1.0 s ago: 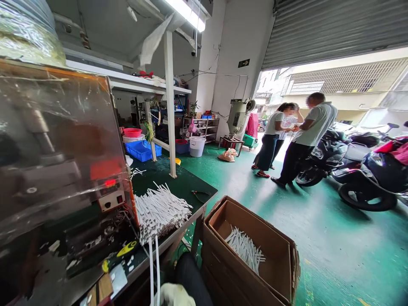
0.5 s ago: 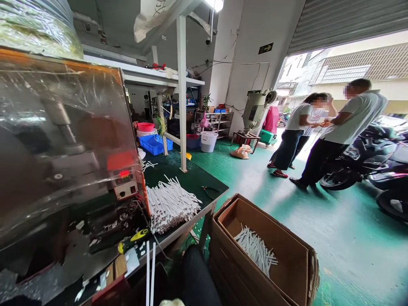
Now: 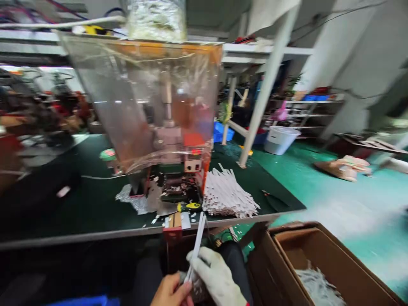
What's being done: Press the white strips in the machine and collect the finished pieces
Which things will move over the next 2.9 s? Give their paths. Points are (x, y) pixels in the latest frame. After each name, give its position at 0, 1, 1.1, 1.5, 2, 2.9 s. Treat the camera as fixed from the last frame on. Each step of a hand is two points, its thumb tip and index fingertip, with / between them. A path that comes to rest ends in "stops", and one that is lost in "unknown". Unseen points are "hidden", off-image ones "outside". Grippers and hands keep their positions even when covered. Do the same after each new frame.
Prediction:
pair of white strips: (196, 251) (170, 212) (170, 212) (170, 212) (169, 213) (173, 214)
right hand: (189, 258)/(189, 263) (169, 207)/(169, 212) (168, 207)/(170, 211) (167, 206)/(170, 210) (168, 206)/(170, 210) (165, 196)/(167, 198)

